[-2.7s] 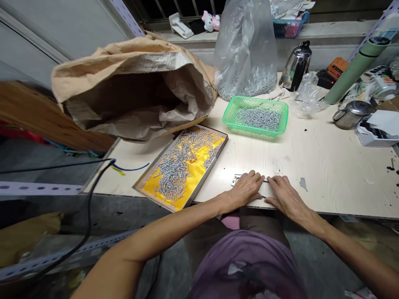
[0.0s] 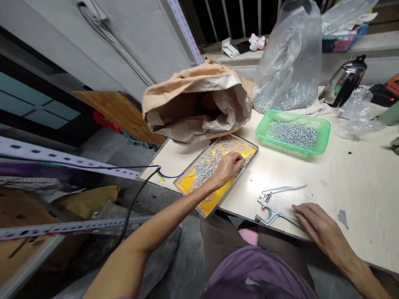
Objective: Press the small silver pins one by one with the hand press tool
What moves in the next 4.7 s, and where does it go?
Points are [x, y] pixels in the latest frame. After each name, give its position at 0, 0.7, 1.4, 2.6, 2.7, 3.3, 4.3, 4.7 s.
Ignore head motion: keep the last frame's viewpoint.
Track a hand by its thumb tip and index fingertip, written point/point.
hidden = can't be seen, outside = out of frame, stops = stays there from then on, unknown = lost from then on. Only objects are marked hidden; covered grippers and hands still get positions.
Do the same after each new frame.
small silver pin: [244, 160] [263, 209] [262, 209] hidden hidden hidden hidden hidden
left hand: [244, 162]/[244, 166] [263, 210]/[260, 214] [258, 213]/[258, 218] [287, 222]/[293, 202] [287, 221]/[291, 206] [297, 238]/[300, 217] [242, 169]/[246, 168] [238, 154]/[238, 157]
right hand: [300, 216]/[291, 208] [290, 222]/[284, 215] [286, 222]/[288, 197] [296, 222]/[296, 203] [297, 220]/[297, 210] [302, 203]/[299, 196] [294, 134]/[290, 129] [298, 183]/[291, 179]

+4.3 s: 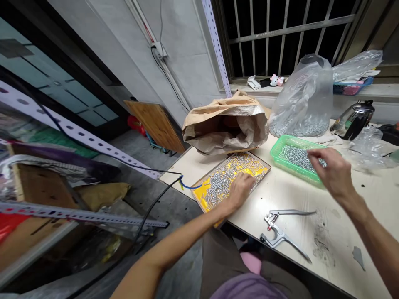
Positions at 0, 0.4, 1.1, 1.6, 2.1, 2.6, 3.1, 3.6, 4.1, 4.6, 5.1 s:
silver hand press pliers: [281, 229] [281, 229] [281, 229] [282, 228] [282, 229] [280, 228] [283, 231] [289, 232] [287, 228] [276, 227] [278, 226]
small silver pin: hidden hidden [265, 207] [268, 229] [267, 230] [266, 231] hidden hidden hidden hidden hidden
left hand: [254, 185]/[257, 185] [250, 170]/[250, 174] [264, 204]/[261, 206] [268, 230]/[264, 234] [266, 233]/[262, 238] [265, 233]/[262, 238] [275, 234]/[273, 230] [293, 247]/[303, 228] [298, 242]/[296, 236] [307, 284]/[307, 259] [259, 224]/[266, 221]
right hand: [307, 160]/[303, 155] [309, 207]/[302, 202] [296, 243]/[291, 239] [296, 247]/[291, 241] [292, 246]/[294, 221] [292, 246]/[294, 211] [295, 241]/[292, 219] [304, 250]/[305, 226] [307, 242]/[303, 239] [308, 212]/[309, 211] [256, 224]/[256, 226]

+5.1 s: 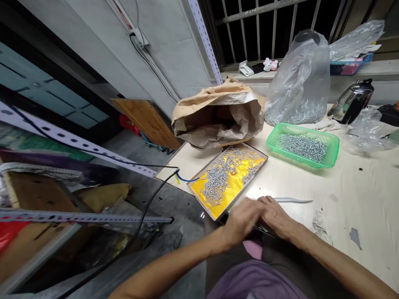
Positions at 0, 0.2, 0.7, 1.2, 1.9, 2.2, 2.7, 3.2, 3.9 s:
small silver pin: hidden hidden hidden [261, 173] [263, 217] [263, 217] [261, 218] [260, 217] hidden
left hand: [257, 213]/[264, 210] [245, 168]/[248, 168] [251, 164]/[250, 168] [259, 177]/[258, 179] [263, 220]/[260, 221] [263, 221]/[260, 222] [263, 222]/[258, 223] [264, 223]/[259, 222] [266, 215]/[262, 215]
right hand: [255, 213]/[255, 215] [271, 178]/[267, 177] [302, 194]/[296, 189] [303, 227]/[297, 221] [296, 232]/[291, 229] [297, 227]/[293, 228] [293, 228]/[291, 222] [289, 228]/[289, 190] [292, 223]/[291, 207]

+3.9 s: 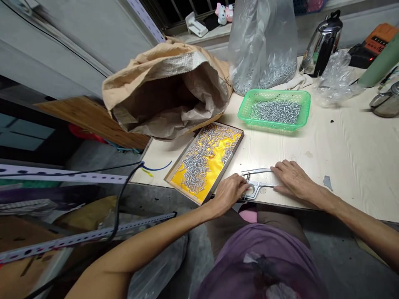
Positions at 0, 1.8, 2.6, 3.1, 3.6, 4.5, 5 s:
left hand: [250, 186]/[247, 187] [284, 210]/[281, 188] [289, 214]/[295, 200] [218, 149]/[221, 152] [223, 149]/[227, 150] [247, 190]/[245, 193] [241, 178]/[241, 174]

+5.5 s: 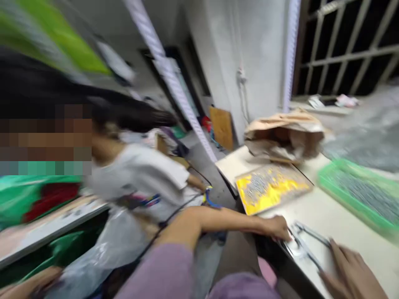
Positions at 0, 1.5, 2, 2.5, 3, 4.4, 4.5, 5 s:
silver hand press pliers: [305, 242] [317, 246] [310, 244] [312, 234] [312, 234] [309, 243] [307, 243] [310, 244]
left hand: [295, 233]/[292, 230] [327, 267]/[323, 256] outside outside [294, 188]/[292, 192] [292, 248]/[287, 246] [292, 247]/[287, 247] [307, 250]/[307, 240]
right hand: [318, 251]/[320, 231] [337, 269]/[335, 271] [341, 239]/[339, 238] [292, 224]/[290, 226] [358, 215]/[355, 208] [319, 273]/[327, 243] [318, 275]/[327, 235] [325, 269]/[322, 237]

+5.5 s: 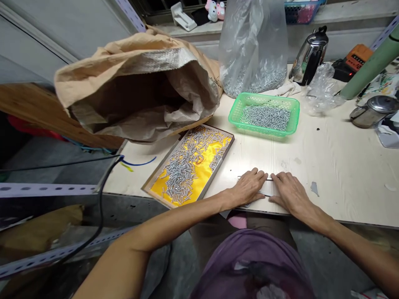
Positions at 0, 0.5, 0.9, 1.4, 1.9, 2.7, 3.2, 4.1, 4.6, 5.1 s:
silver hand press pliers: [257, 185] [256, 186] [248, 191] [247, 192] [247, 192] [251, 191] [249, 191] [256, 188] [256, 188] [251, 192]
left hand: [265, 196]/[266, 180] [266, 192]/[267, 183] [283, 228]/[282, 206] [250, 185]/[254, 177] [218, 145]/[217, 153] [239, 197]/[236, 200] [239, 199]/[236, 201] [269, 201]/[272, 188] [270, 196]/[268, 192] [281, 224]/[281, 204]
right hand: [269, 193]/[268, 179] [270, 192]/[270, 184] [268, 169]/[266, 168] [230, 182]/[223, 183] [262, 160]/[256, 153] [268, 203]/[266, 205] [263, 202]/[264, 170] [272, 198]/[270, 187] [272, 196]/[271, 191] [266, 174]/[264, 171]

